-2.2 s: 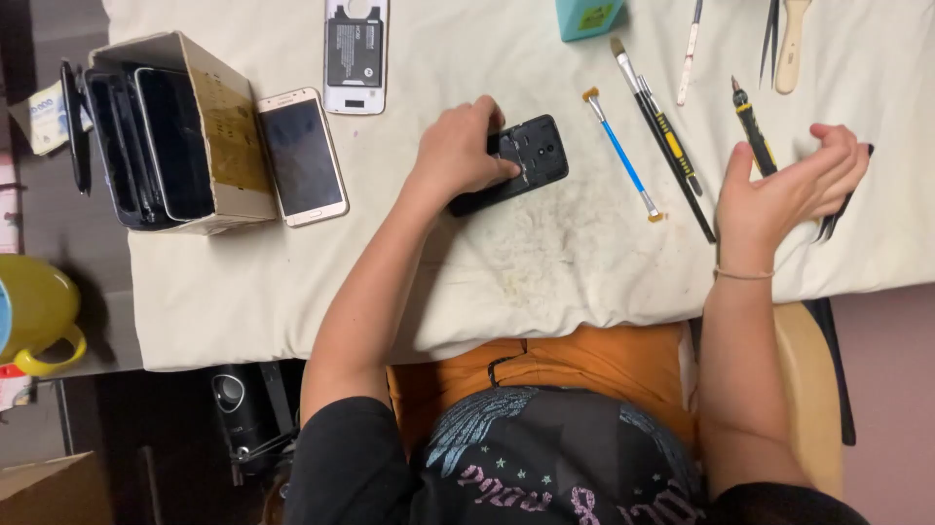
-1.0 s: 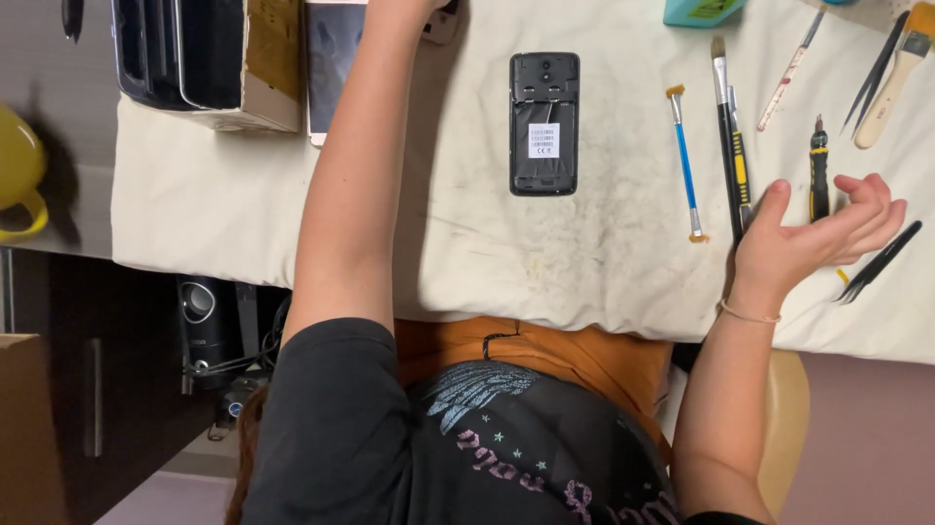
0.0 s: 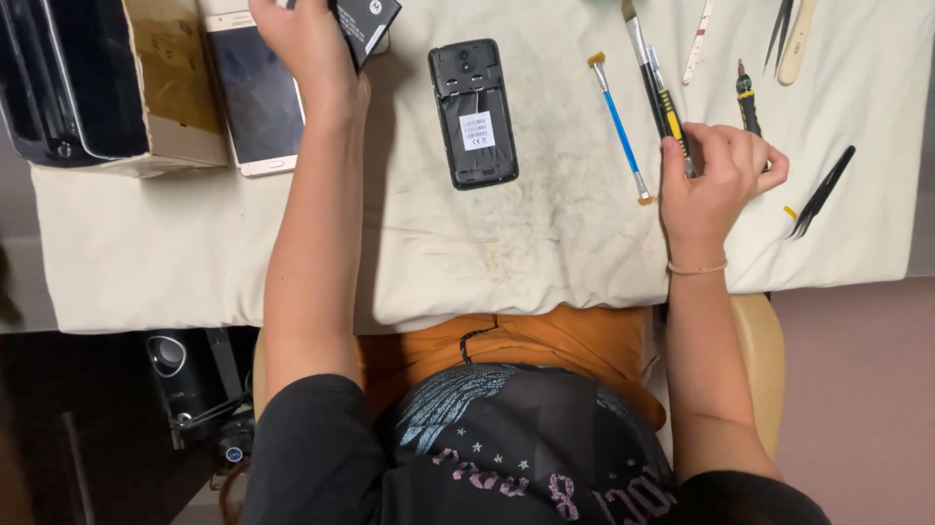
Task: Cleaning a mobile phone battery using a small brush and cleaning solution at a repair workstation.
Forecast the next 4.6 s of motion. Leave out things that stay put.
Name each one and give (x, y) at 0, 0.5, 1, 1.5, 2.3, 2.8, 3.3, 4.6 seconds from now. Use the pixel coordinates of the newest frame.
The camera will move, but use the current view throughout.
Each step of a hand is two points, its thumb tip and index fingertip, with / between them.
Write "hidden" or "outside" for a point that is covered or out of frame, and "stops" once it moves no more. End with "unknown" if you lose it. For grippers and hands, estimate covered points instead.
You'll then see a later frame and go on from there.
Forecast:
black Motorola battery: (365, 20) (314, 19) (392, 48) (387, 42) (473, 106) (460, 100) (466, 107) (477, 127)
small clear-handled brush: (700, 32) (700, 32) (647, 6) (635, 79) (441, 85) (450, 79) (521, 106) (467, 142)
left hand: outside outside outside outside (440, 69)/(506, 38) (400, 42)/(484, 16) (423, 49)/outside (449, 75)/(501, 47)
right hand: (671, 136)/(679, 133) (686, 96)/(672, 87) (631, 63)/(647, 88) (707, 84)/(707, 75) (527, 172)/(524, 154) (578, 170)/(577, 125) (564, 144)/(579, 107) (541, 148)/(545, 126)

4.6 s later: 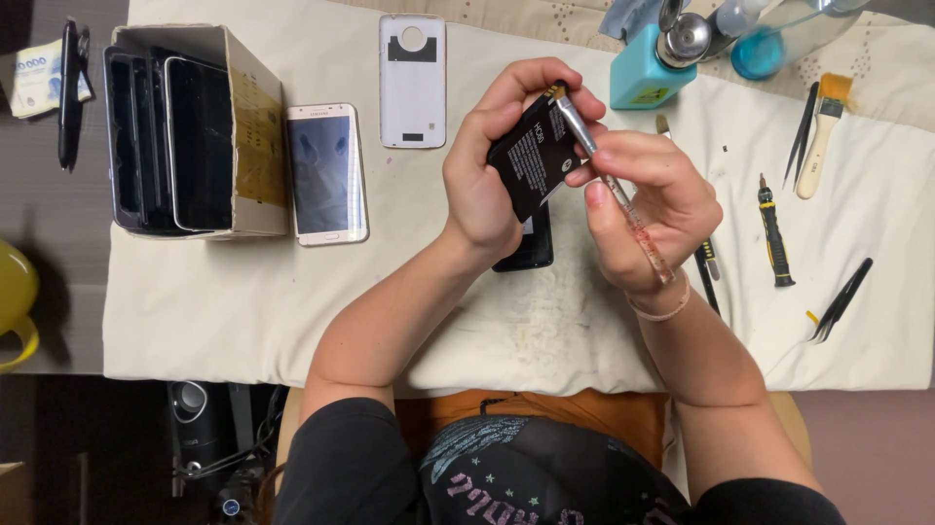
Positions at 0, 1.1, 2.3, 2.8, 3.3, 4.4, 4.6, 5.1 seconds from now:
small clear-handled brush: (614, 187) (593, 195) (557, 234) (558, 232) (559, 232) (617, 180) (616, 184) (592, 204)
left hand: (519, 106)/(572, 85) (501, 89)/(561, 80) (516, 100)/(560, 80) (515, 95)/(558, 79) (508, 92)/(560, 72) (502, 99)/(571, 77) stops
right hand: (595, 182)/(601, 161) (598, 211)/(580, 175) (562, 247)/(540, 214) (566, 245)/(541, 215) (563, 244)/(541, 214) (619, 192)/(607, 152) (617, 194)/(606, 158) (597, 215)/(581, 183)

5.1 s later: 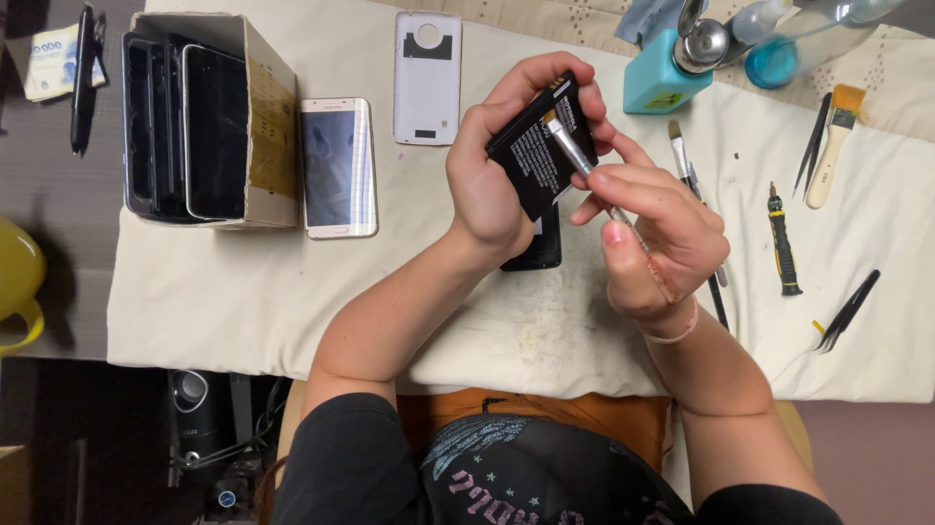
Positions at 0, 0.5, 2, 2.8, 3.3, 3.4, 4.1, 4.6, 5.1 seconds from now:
black Motorola battery: (542, 146) (541, 142) (541, 143) (538, 142) (534, 139) (533, 140) (536, 141) (531, 138) (556, 117)
small clear-handled brush: (609, 206) (596, 219) (618, 205) (633, 192) (600, 214) (596, 218) (571, 251) (591, 223) (624, 199)
left hand: (519, 103)/(584, 77) (516, 94)/(579, 78) (513, 102)/(584, 72) (502, 97)/(582, 67) (501, 100)/(571, 70) (504, 100)/(570, 70) (509, 99)/(575, 71) (496, 95)/(569, 68) (500, 64)/(609, 15)
right hand: (613, 216)/(598, 184) (598, 227)/(578, 196) (617, 215)/(600, 177) (629, 202)/(615, 166) (599, 223)/(581, 189) (593, 229)/(578, 195) (571, 259)/(552, 228) (595, 227)/(579, 197) (626, 207)/(612, 171)

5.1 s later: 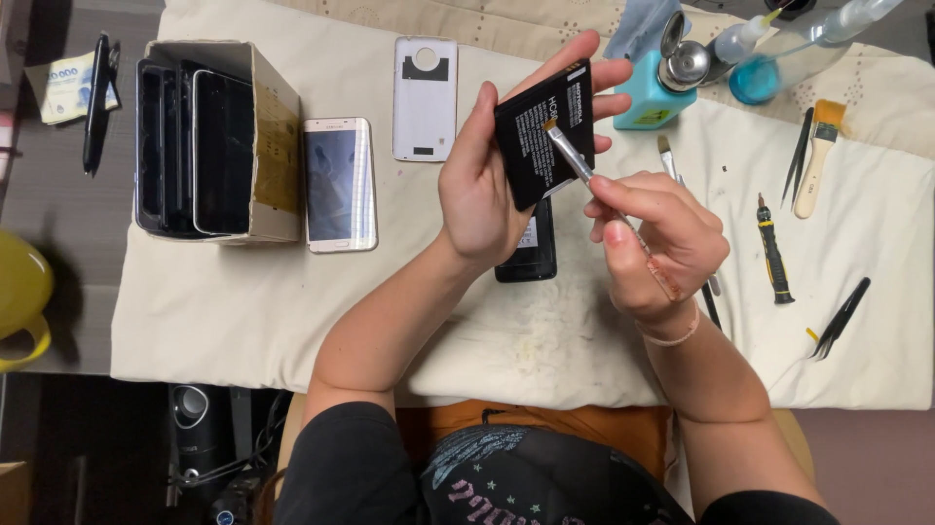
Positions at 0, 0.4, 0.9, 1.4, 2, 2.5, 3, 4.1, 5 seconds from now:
black Motorola battery: (545, 134) (529, 140) (522, 143) (519, 140) stops
small clear-handled brush: (611, 210) (630, 191) (620, 196) (592, 216) (559, 249) (567, 239) (596, 215) (620, 198) (566, 250)
left hand: (490, 86)/(591, 41) (476, 108)/(579, 74) (451, 95)/(568, 78) (451, 96)/(559, 82) stops
right hand: (613, 217)/(599, 184) (629, 198)/(619, 164) (622, 201)/(611, 165) (596, 223)/(579, 190) (561, 255)/(544, 226) (571, 242)/(554, 213) (599, 221)/(581, 189) (620, 203)/(606, 166) (567, 258)/(550, 226)

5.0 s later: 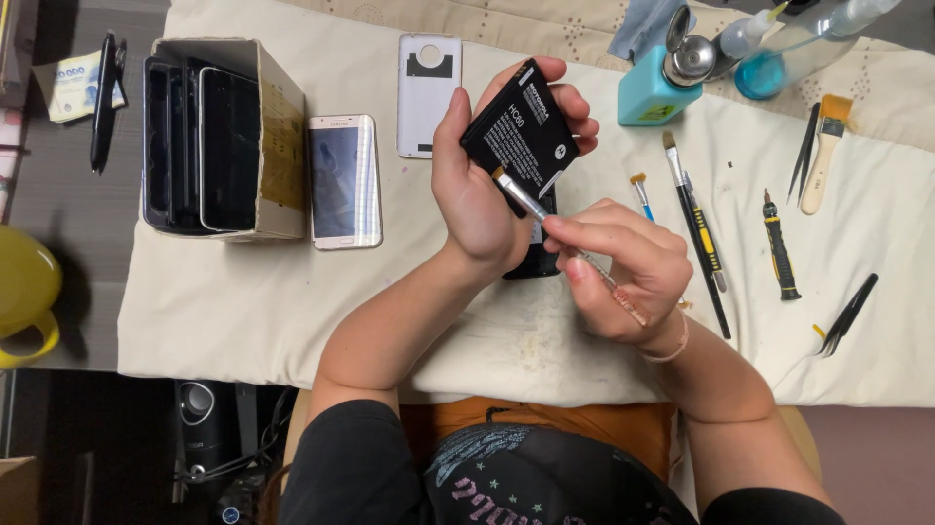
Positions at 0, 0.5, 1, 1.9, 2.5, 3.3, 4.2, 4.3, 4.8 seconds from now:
small clear-handled brush: (570, 246) (572, 249) (593, 224) (621, 201) (600, 221) (568, 259) (600, 221) (609, 208) (629, 201)
right hand: (571, 254)/(554, 222) (572, 254)/(553, 225) (594, 233)/(579, 198) (621, 204)/(607, 172) (601, 229)/(584, 196) (569, 261)/(546, 238) (602, 227)/(587, 196) (611, 216)/(596, 180) (631, 204)/(615, 168)

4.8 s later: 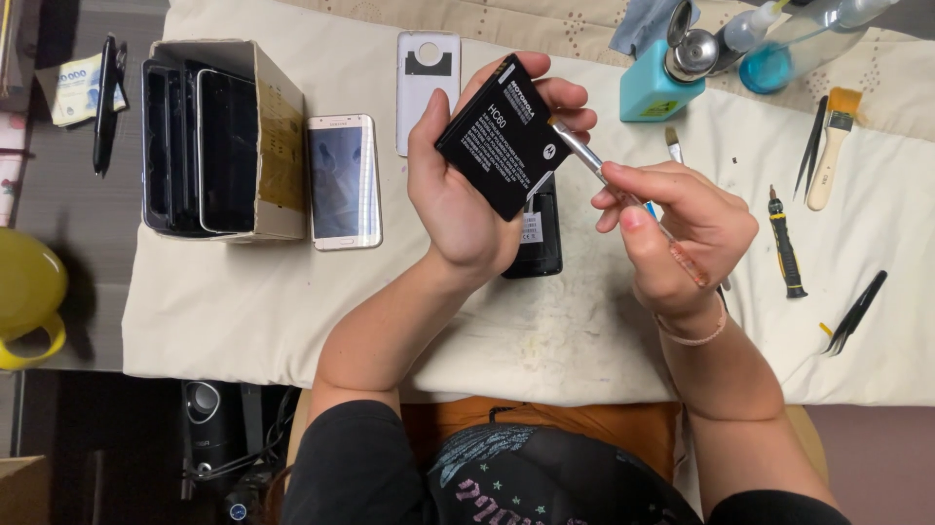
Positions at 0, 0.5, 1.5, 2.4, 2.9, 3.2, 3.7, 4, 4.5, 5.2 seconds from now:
black Motorola battery: (503, 137) (496, 134) (497, 135) (484, 131) (482, 129) (486, 132) (484, 125) (482, 127) (479, 130) (471, 129)
small clear-handled brush: (627, 203) (625, 207) (564, 263) (610, 209) (602, 224) (581, 247) (569, 264) (587, 246) (621, 216) (611, 228)
left hand: (438, 97)/(542, 72) (431, 96)/(536, 67) (433, 95)/(529, 68) (420, 90)/(521, 64) (413, 91)/(516, 63) (421, 90)/(520, 62) (418, 83)/(518, 55) (417, 85)/(516, 55) (412, 91)/(517, 57) (396, 94)/(499, 57)
right hand: (629, 206)/(613, 168) (625, 211)/(609, 177) (567, 267)/(542, 241) (610, 214)/(595, 179) (602, 230)/(586, 195) (585, 252)/(566, 222) (567, 267)/(546, 240) (587, 247)/(567, 222) (619, 218)/(606, 185) (609, 230)/(595, 200)

